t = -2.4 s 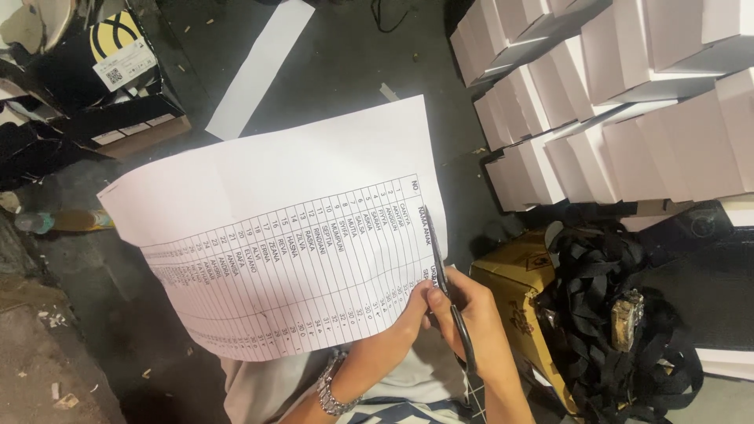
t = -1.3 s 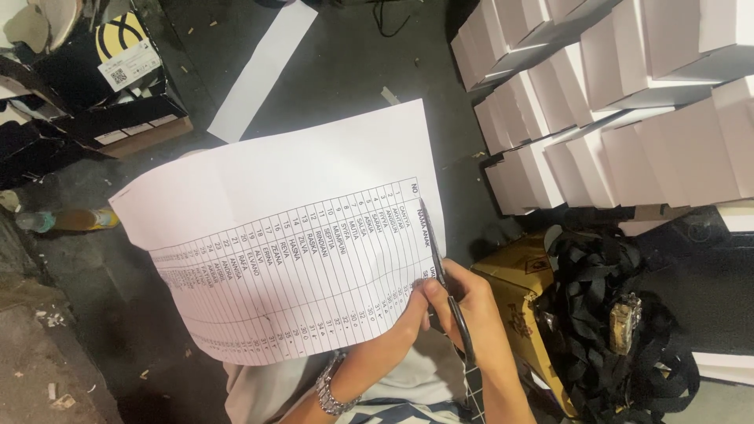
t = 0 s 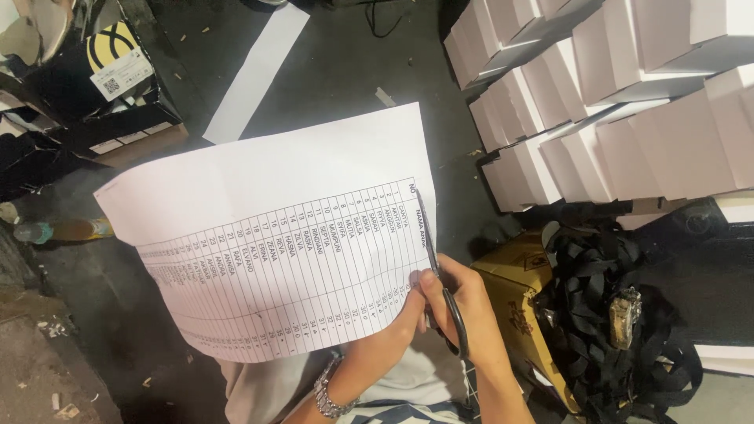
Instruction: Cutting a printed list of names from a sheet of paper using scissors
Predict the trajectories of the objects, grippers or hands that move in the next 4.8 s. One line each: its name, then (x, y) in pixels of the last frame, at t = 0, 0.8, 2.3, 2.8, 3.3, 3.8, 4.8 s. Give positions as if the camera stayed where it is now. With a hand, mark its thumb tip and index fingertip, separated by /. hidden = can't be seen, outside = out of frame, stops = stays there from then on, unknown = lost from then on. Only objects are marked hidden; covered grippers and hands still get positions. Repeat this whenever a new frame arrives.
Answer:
white paper sheet with printed name list: (278, 239) (276, 239) (283, 241) (276, 245) (310, 217) (336, 210) (333, 216)
black-handled scissors: (443, 286) (441, 283) (447, 267) (444, 302) (516, 226) (489, 237) (456, 349)
left hand: (424, 293)/(417, 312) (429, 297)/(422, 326) (429, 291)/(422, 333) (384, 318)/(368, 272) (379, 332)/(423, 324) (411, 343)/(403, 357) (396, 282)/(411, 331)
right hand: (420, 272)/(417, 296) (419, 265)/(425, 293) (424, 257)/(417, 265) (425, 298)/(407, 279) (496, 244)/(478, 234) (458, 235)/(472, 225) (466, 372)/(435, 370)

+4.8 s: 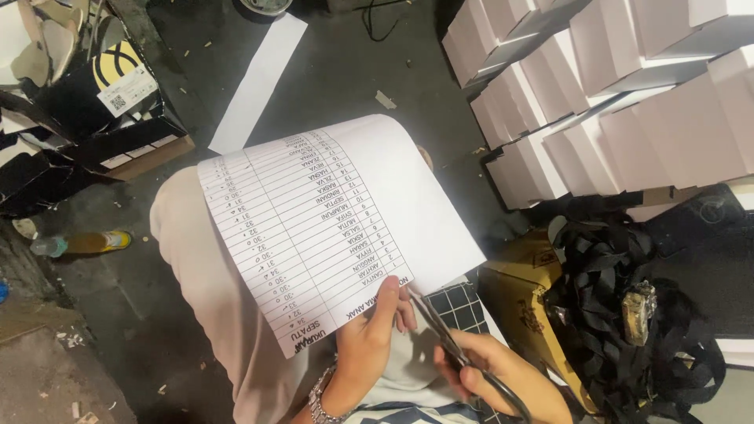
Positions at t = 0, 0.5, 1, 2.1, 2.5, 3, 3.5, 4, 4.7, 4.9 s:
black-handled scissors: (454, 347) (463, 358) (457, 345) (448, 338) (449, 340) (449, 339) stops
left hand: (392, 281)/(410, 330) (401, 276)/(412, 325) (403, 280)/(412, 333) (403, 286)/(408, 333) (404, 287)/(406, 337) (403, 286)/(409, 337) (402, 287)/(415, 322) (408, 283)/(416, 319) (411, 287)/(413, 335) (412, 289)/(413, 336)
right hand: (461, 370)/(435, 370) (463, 376)/(447, 386) (452, 360)/(445, 368) (442, 350)/(429, 354) (444, 350)/(430, 354) (442, 347)/(433, 354) (438, 348)/(432, 355) (435, 349)/(425, 354) stops

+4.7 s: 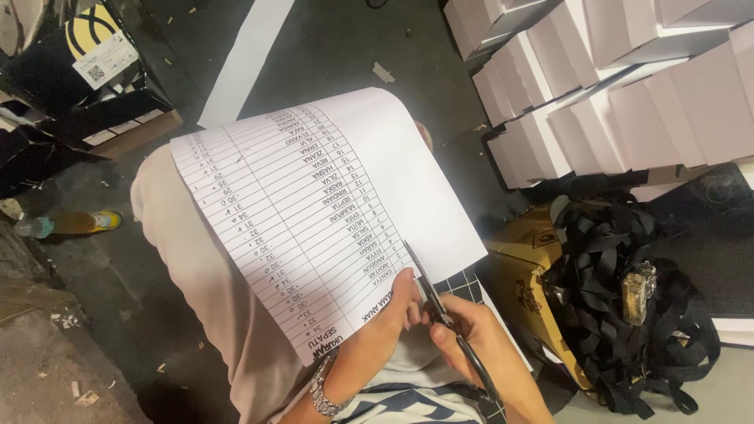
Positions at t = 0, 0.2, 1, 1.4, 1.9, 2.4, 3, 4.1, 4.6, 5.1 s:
white paper sheet with printed name list: (324, 201) (324, 203) (323, 205) (323, 207) (323, 210) (334, 206) (329, 206) (334, 211) stops
black-handled scissors: (443, 318) (444, 318) (439, 316) (436, 314) (435, 312) (454, 329) (457, 327) (454, 330) (449, 333) (470, 330)
left hand: (410, 270)/(412, 318) (411, 272)/(411, 319) (409, 276)/(412, 319) (410, 279)/(412, 321) (411, 282)/(412, 323) (406, 275)/(413, 316) (406, 275)/(411, 323) (405, 276)/(391, 337) (404, 280)/(396, 338) (407, 278)/(397, 334)
right hand: (433, 330)/(421, 329) (433, 328)/(425, 332) (428, 327)/(410, 325) (427, 324)/(405, 323) (421, 318)/(421, 332) (442, 337)/(431, 346) (446, 338)/(439, 348) (433, 339)/(448, 355) (436, 344)/(430, 357) (464, 343)/(449, 347)

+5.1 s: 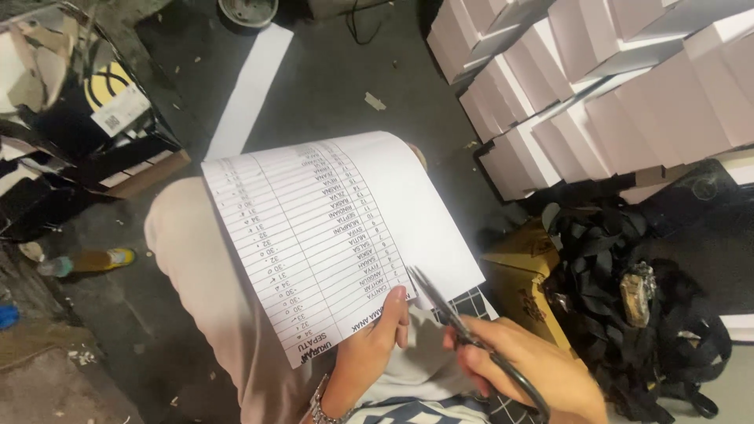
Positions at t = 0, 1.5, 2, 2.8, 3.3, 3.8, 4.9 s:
black-handled scissors: (464, 334) (426, 320) (426, 320) (455, 321) (430, 314) (425, 319) (424, 319)
left hand: (401, 287)/(395, 342) (398, 293)/(410, 336) (400, 293)/(406, 326) (392, 286)/(391, 344) (400, 295)/(393, 343) (396, 297)/(408, 325) (399, 301)/(399, 327)
right hand: (458, 346)/(446, 353) (410, 325)/(417, 346) (409, 324)/(421, 346) (445, 331)/(443, 343) (422, 325)/(428, 343) (402, 325)/(423, 341) (404, 325)/(406, 340)

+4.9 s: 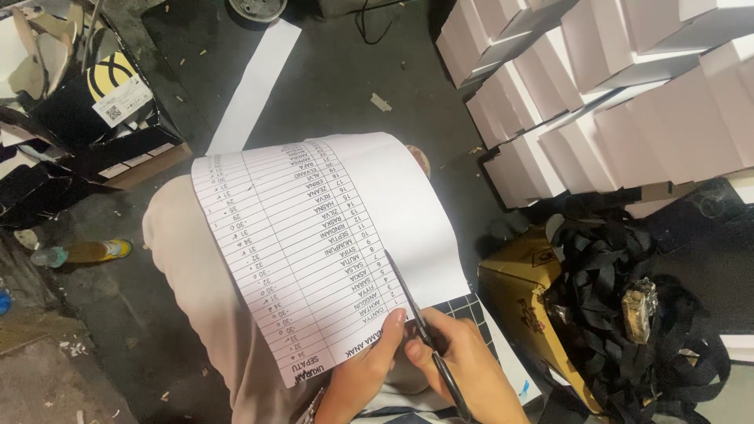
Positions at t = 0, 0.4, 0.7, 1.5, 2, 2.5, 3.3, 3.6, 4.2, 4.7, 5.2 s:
left hand: (400, 312)/(399, 338) (401, 317)/(401, 320) (397, 315)/(396, 328) (401, 321)/(386, 357) (402, 327)/(388, 334) (394, 334)/(381, 374) (346, 336)/(316, 313) (345, 339)/(317, 322) (353, 347)/(318, 325) (344, 348)/(313, 325) (344, 351)/(311, 326)
right hand: (405, 340)/(407, 353) (403, 340)/(406, 356) (403, 340)/(413, 362) (404, 338)/(423, 360) (393, 333)/(419, 356) (393, 333)/(401, 347) (395, 327)/(399, 335) (395, 330)/(397, 331) (393, 331)/(398, 327) (394, 333)/(398, 328) (393, 333)/(392, 324)

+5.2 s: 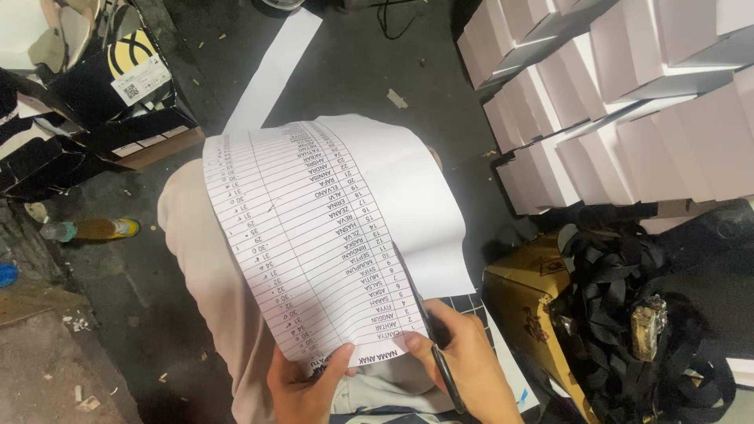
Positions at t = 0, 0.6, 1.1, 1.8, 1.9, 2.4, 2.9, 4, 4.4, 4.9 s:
left hand: (349, 347)/(317, 319) (351, 349)/(318, 319) (353, 352)/(325, 329) (358, 356)/(332, 341) (359, 359)/(334, 344) (358, 361)/(336, 347) (363, 366)/(342, 352) (361, 370)/(340, 357) (364, 374)/(330, 354) (364, 375)/(340, 360)
right hand: (401, 332)/(399, 322) (402, 330)/(395, 322) (400, 333)/(397, 329) (402, 333)/(398, 328) (400, 329)/(396, 328) (404, 329)/(411, 337) (402, 329)/(403, 334) (403, 329)/(405, 327) stops

